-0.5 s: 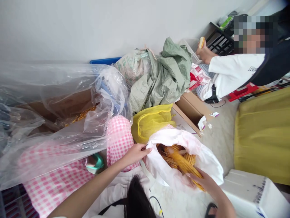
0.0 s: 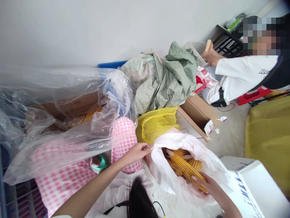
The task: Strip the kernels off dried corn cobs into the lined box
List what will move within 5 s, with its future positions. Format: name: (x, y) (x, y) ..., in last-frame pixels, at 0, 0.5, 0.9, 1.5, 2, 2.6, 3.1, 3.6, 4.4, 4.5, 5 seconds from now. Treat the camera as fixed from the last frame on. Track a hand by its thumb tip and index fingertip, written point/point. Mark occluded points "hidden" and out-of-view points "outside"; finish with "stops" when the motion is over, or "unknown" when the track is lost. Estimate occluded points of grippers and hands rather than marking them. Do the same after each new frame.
long yellow dried corn cob: (187, 169) (182, 160) (198, 169) (204, 159) (207, 165) (173, 119) (155, 109) (172, 131) (172, 130) (176, 135) (174, 135)
white plastic bag of corn cobs: (187, 169) (187, 171) (187, 172) (198, 181) stops
left hand: (152, 149)/(150, 154) (149, 145)/(148, 151) (154, 146)/(152, 143) (181, 156)/(181, 143) (185, 169)/(185, 153) (164, 138)/(160, 128) (146, 126)/(140, 117) (170, 147)/(161, 133) (163, 134)/(161, 138) (168, 139)/(164, 142) (167, 141)/(165, 144)
right hand: (195, 176)/(194, 173) (190, 162)/(190, 163) (207, 170)/(208, 169) (219, 161)/(218, 157) (222, 164)/(224, 161) (201, 129)/(192, 115) (157, 105)/(156, 108) (187, 131)/(179, 142) unknown

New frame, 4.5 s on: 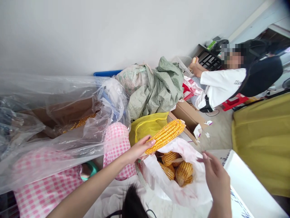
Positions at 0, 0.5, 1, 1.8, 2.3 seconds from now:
long yellow dried corn cob: (165, 136) (163, 137) (170, 144) (214, 169) (252, 191)
left hand: (156, 140)/(155, 144) (156, 142)/(155, 146) (161, 141)/(166, 152) (196, 155)/(201, 166) (188, 153)/(190, 159)
right hand: (200, 157)/(199, 153) (199, 150)/(193, 161) (179, 141)/(173, 134) unknown

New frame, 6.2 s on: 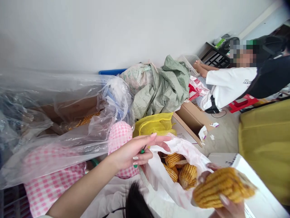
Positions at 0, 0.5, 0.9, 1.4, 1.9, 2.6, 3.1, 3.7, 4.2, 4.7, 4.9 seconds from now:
long yellow dried corn cob: hidden (181, 164) (137, 146) (91, 156) (75, 133) (77, 134) (74, 94) (78, 110) (80, 112) (83, 116) (83, 116)
small green-handled screwdriver: (141, 154) (124, 160) (86, 160) (89, 157) (69, 142) (97, 112) hidden hidden hidden hidden hidden
left hand: (156, 136)/(171, 139) (138, 125)/(158, 122) (95, 120)/(115, 107) (69, 122)/(86, 105) (90, 156)/(94, 128) (81, 142)/(80, 123) (71, 95)/(76, 92) (61, 97)/(72, 98) (61, 97)/(71, 103) (60, 100)/(71, 107) (60, 101)/(72, 110)

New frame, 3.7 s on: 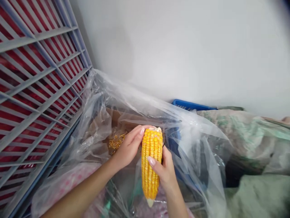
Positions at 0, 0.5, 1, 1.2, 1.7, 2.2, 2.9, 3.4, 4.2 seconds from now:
long yellow dried corn cob: (152, 163) (157, 175) (151, 171) (150, 172) (150, 172) (151, 172) stops
left hand: (145, 131)/(152, 133) (148, 137)/(151, 146) (140, 131)/(142, 142) (138, 130)/(140, 143) (139, 131)/(137, 146) (141, 133)/(142, 143) (144, 137)/(141, 145) (142, 134)/(138, 147) (142, 134)/(135, 147)
right hand: (148, 159)/(150, 146) (154, 166)/(148, 152) (146, 149)/(139, 148) (144, 150)/(138, 149) (142, 151)/(139, 150) (144, 149)/(141, 150) (142, 151)/(140, 150) (141, 151)/(140, 152) (142, 150)/(140, 153)

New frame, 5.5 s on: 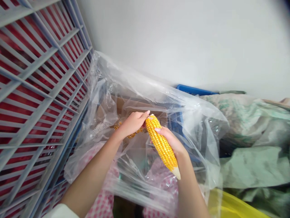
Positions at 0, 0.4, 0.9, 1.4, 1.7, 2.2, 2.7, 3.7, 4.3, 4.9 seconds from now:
long yellow dried corn cob: (162, 145) (163, 146) (166, 143) (166, 144) (165, 144) (163, 144) (161, 140) (151, 117) (152, 125) (152, 126)
small green-handled screwdriver: hidden hidden hidden hidden hidden hidden (140, 110) (165, 123) (165, 126) (173, 127)
left hand: (151, 112)/(150, 124) (154, 115)/(154, 124) (153, 110)/(158, 120) (155, 114)/(154, 125) (154, 112)/(151, 125) (152, 110)/(152, 123) (143, 110)/(143, 110) (157, 124)/(153, 111) (158, 130)/(154, 118) (161, 121)/(156, 116)
right hand: (154, 129)/(152, 131) (155, 128)/(151, 131) (163, 126)/(152, 131) (165, 125)/(149, 129) (164, 124)/(149, 129) (160, 126)/(148, 130) (161, 119)/(151, 122) (167, 120)/(164, 125) (166, 123)/(164, 129) (171, 118)/(168, 119)

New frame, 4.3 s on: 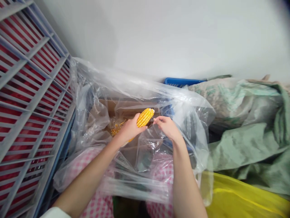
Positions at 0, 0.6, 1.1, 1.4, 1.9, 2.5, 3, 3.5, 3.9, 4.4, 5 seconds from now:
long yellow dried corn cob: (141, 122) (140, 123) (142, 124) (140, 126) (140, 127) (141, 120) (142, 130) (140, 121) (140, 130) (137, 124) (140, 128)
small green-handled screwdriver: (153, 122) (159, 121) (162, 122) (156, 122) (154, 123) (158, 122) (156, 113) (158, 114) (156, 113) (159, 113) (155, 114)
left hand: (146, 127)/(143, 115) (147, 117)/(144, 114) (149, 122)/(145, 116) (148, 121)/(144, 117) (145, 115)/(146, 118) (148, 121)/(142, 113) (149, 121)/(147, 121) (147, 123)/(142, 115) (147, 120)/(146, 122) (144, 118)/(142, 114) (147, 121)/(146, 121)
right hand: (154, 118)/(153, 124) (156, 112)/(154, 114) (161, 110)/(160, 120) (156, 112)/(157, 125) (154, 110)/(155, 122) (161, 112)/(162, 122) (159, 111)/(159, 121) (163, 112)/(163, 121) (158, 112)/(158, 119) (163, 111)/(166, 121) (157, 115)/(158, 121)

